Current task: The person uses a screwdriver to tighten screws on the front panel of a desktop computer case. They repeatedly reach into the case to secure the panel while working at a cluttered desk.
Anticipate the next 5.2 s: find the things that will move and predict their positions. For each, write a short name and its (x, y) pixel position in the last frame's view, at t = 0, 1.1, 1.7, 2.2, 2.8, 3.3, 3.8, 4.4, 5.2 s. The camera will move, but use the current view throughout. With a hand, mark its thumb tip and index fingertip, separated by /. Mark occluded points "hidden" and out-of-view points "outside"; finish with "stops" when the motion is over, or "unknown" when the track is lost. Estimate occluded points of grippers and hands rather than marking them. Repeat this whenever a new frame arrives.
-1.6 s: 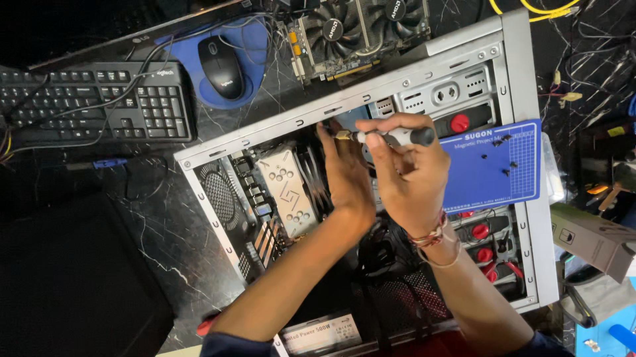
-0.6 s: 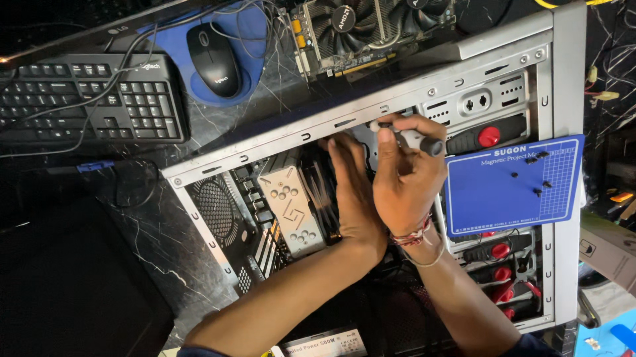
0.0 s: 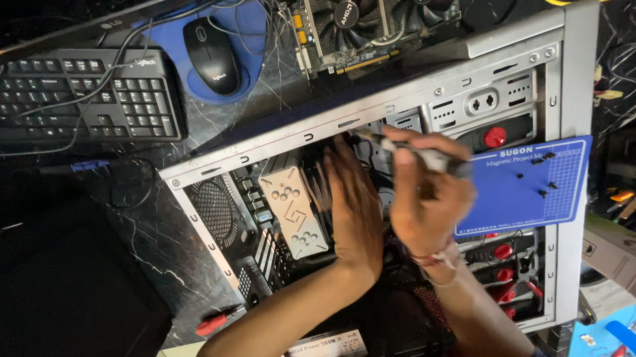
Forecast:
grey and black precision screwdriver: (419, 155) (512, 171) (530, 193) (531, 197) (538, 194) (536, 189) (452, 172) (464, 156) (461, 152)
tiny metal screw: hidden (404, 193) (402, 203) (400, 203) (407, 198) (408, 186) (367, 149) hidden hidden
left hand: (369, 189)/(348, 151) (395, 206)/(398, 198) (395, 211)/(395, 201) (395, 210)/(394, 199) (403, 217)/(383, 181) (382, 182)/(388, 153) (383, 189)/(384, 135) (357, 181)/(353, 124) (383, 196)/(366, 177)
right hand: (404, 145)/(411, 144) (542, 163)/(535, 150) (553, 186)/(553, 176) (554, 194)/(551, 180) (570, 190)/(562, 178) (556, 181)/(557, 170) (434, 166)/(447, 162) (455, 148)/(467, 144) (443, 142)/(440, 146)

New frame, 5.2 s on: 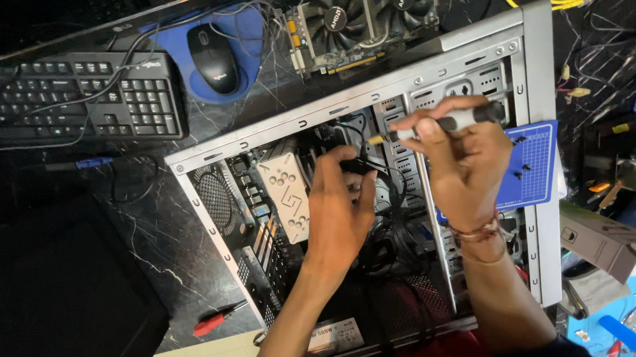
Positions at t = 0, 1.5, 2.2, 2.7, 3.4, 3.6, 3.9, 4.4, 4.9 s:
grey and black precision screwdriver: (437, 125) (476, 147) (473, 146) (475, 143) (457, 135) (417, 130) (387, 127) (375, 115) (375, 116)
tiny metal screw: hidden (383, 173) (386, 142) (395, 126) (375, 116) hidden hidden hidden hidden
left hand: (372, 175)/(356, 158) (376, 184)/(381, 165) (364, 172)/(364, 134) (342, 159)/(335, 125) (349, 167)/(342, 126) (365, 163)/(347, 128) (363, 171)/(346, 133) (359, 175)/(341, 142) (361, 175)/(343, 144)
right hand: (421, 116)/(419, 122) (474, 140)/(471, 137) (457, 141)/(465, 137) (460, 138)/(473, 131) (439, 129)/(451, 124) (400, 127)/(409, 122) (367, 120)/(374, 119) (354, 111)/(362, 119) (348, 113)/(353, 119)

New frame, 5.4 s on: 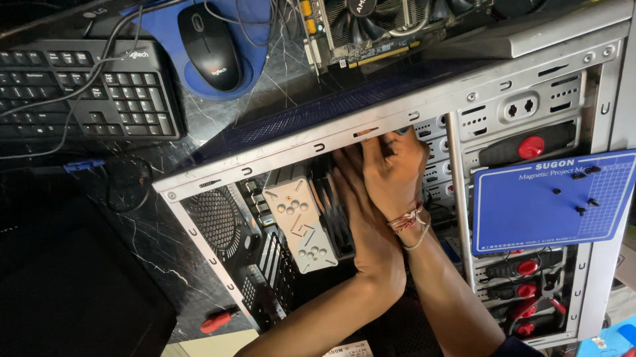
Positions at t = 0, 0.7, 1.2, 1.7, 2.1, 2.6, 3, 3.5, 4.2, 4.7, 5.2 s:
grey and black precision screwdriver: (399, 131) (402, 131) (398, 132) (391, 134) (381, 136) (358, 158) (365, 157) (367, 151) (362, 151) (396, 140) (431, 126)
left hand: (382, 196)/(365, 161) (378, 197)/(360, 162) (379, 198)/(362, 165) (380, 201)/(361, 165) (378, 205)/(360, 168) (403, 211)/(401, 192) (365, 167)/(369, 156) (371, 157)/(365, 156) (363, 156)/(357, 160) (367, 167)/(356, 166) (364, 198)/(354, 158)
right hand: (364, 128)/(373, 135) (369, 126)/(376, 138) (362, 125)/(371, 128) (355, 127)/(366, 129) (356, 135)/(368, 132) (342, 152)/(354, 150) (359, 157)/(372, 168) (358, 148)/(358, 144) (355, 144)/(352, 138) (372, 138)/(384, 143) (391, 133)/(400, 138)

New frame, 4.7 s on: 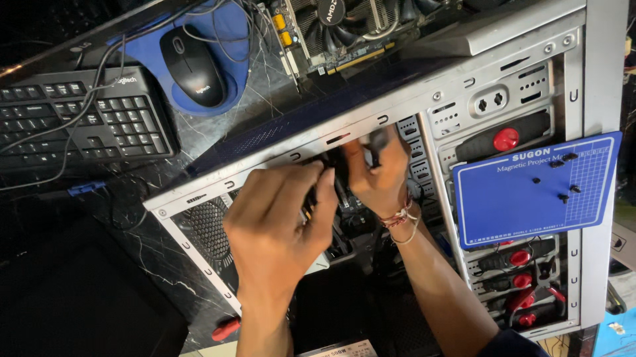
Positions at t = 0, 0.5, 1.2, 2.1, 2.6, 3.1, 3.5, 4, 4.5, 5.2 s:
grey and black precision screwdriver: (376, 142) (408, 125) (447, 192) (516, 181) (519, 191) (508, 198) (484, 198) (482, 187) (460, 188) (466, 158)
tiny metal screw: hidden hidden hidden (398, 212) (394, 214) (389, 196) (377, 183) (379, 158) (366, 153) (361, 148)
left hand: (333, 174)/(324, 174) (346, 202)/(333, 163) (343, 201)/(354, 179) (386, 226)/(387, 223) (387, 223)/(387, 217) (385, 209)/(371, 177) (355, 199)/(361, 162) (343, 183)/(357, 124) (322, 177)/(328, 194) (338, 186)/(343, 153)
right hand: (352, 142)/(364, 145) (370, 136)/(381, 139) (426, 188)/(437, 173) (548, 178)/(539, 156) (544, 192)/(543, 170) (520, 195)/(536, 179) (456, 196)/(484, 185) (448, 178)/(471, 176) (430, 185)/(451, 176) (443, 148)/(448, 146)

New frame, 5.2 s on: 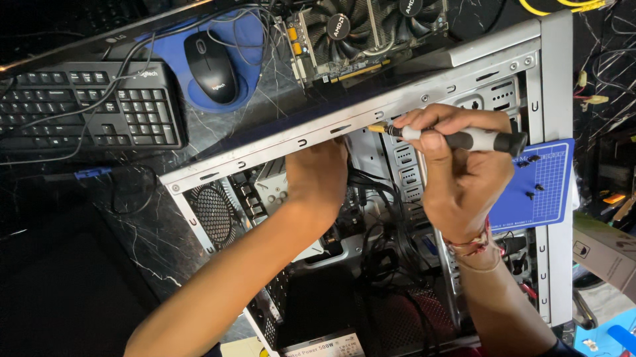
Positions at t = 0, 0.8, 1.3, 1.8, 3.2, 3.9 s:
grey and black precision screwdriver: (447, 138) (437, 144) (441, 151) (443, 149) (443, 149) (424, 146)
tiny metal screw: (364, 129) (371, 137) (360, 145) (363, 155) (361, 157) (355, 140)
left hand: (336, 181)/(342, 152) (347, 180)/(340, 162) (342, 185)/(346, 132) (343, 171)/(354, 146) (354, 164)/(349, 148) (350, 178)/(346, 155)
right hand: (430, 128)/(434, 129) (415, 142)/(424, 138) (428, 146)/(437, 143) (437, 140)/(442, 139) (430, 140)/(436, 140) (403, 149)/(414, 148)

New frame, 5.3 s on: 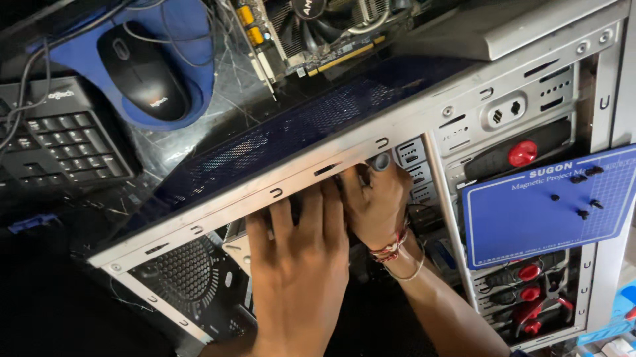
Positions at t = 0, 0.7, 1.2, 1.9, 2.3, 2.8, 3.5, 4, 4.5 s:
grey and black precision screwdriver: (378, 163) (369, 164) (367, 162) (372, 158) (386, 154) (402, 143) (482, 238) (613, 265) outside
tiny metal screw: hidden hidden hidden hidden hidden hidden (356, 202) (450, 254) outside
left hand: (322, 200)/(324, 181) (321, 207)/(323, 187) (318, 216)/(317, 190) (322, 218)/(318, 197) (321, 216)/(319, 187) (324, 213)/(318, 182) (358, 198)/(315, 157) (460, 286)/(428, 240) outside
right hand: (350, 159)/(359, 152) (342, 161)/(354, 145) (344, 161)/(352, 141) (346, 158)/(355, 165) (352, 150)/(362, 167) (360, 148)/(371, 164) (454, 236)/(477, 223) outside outside

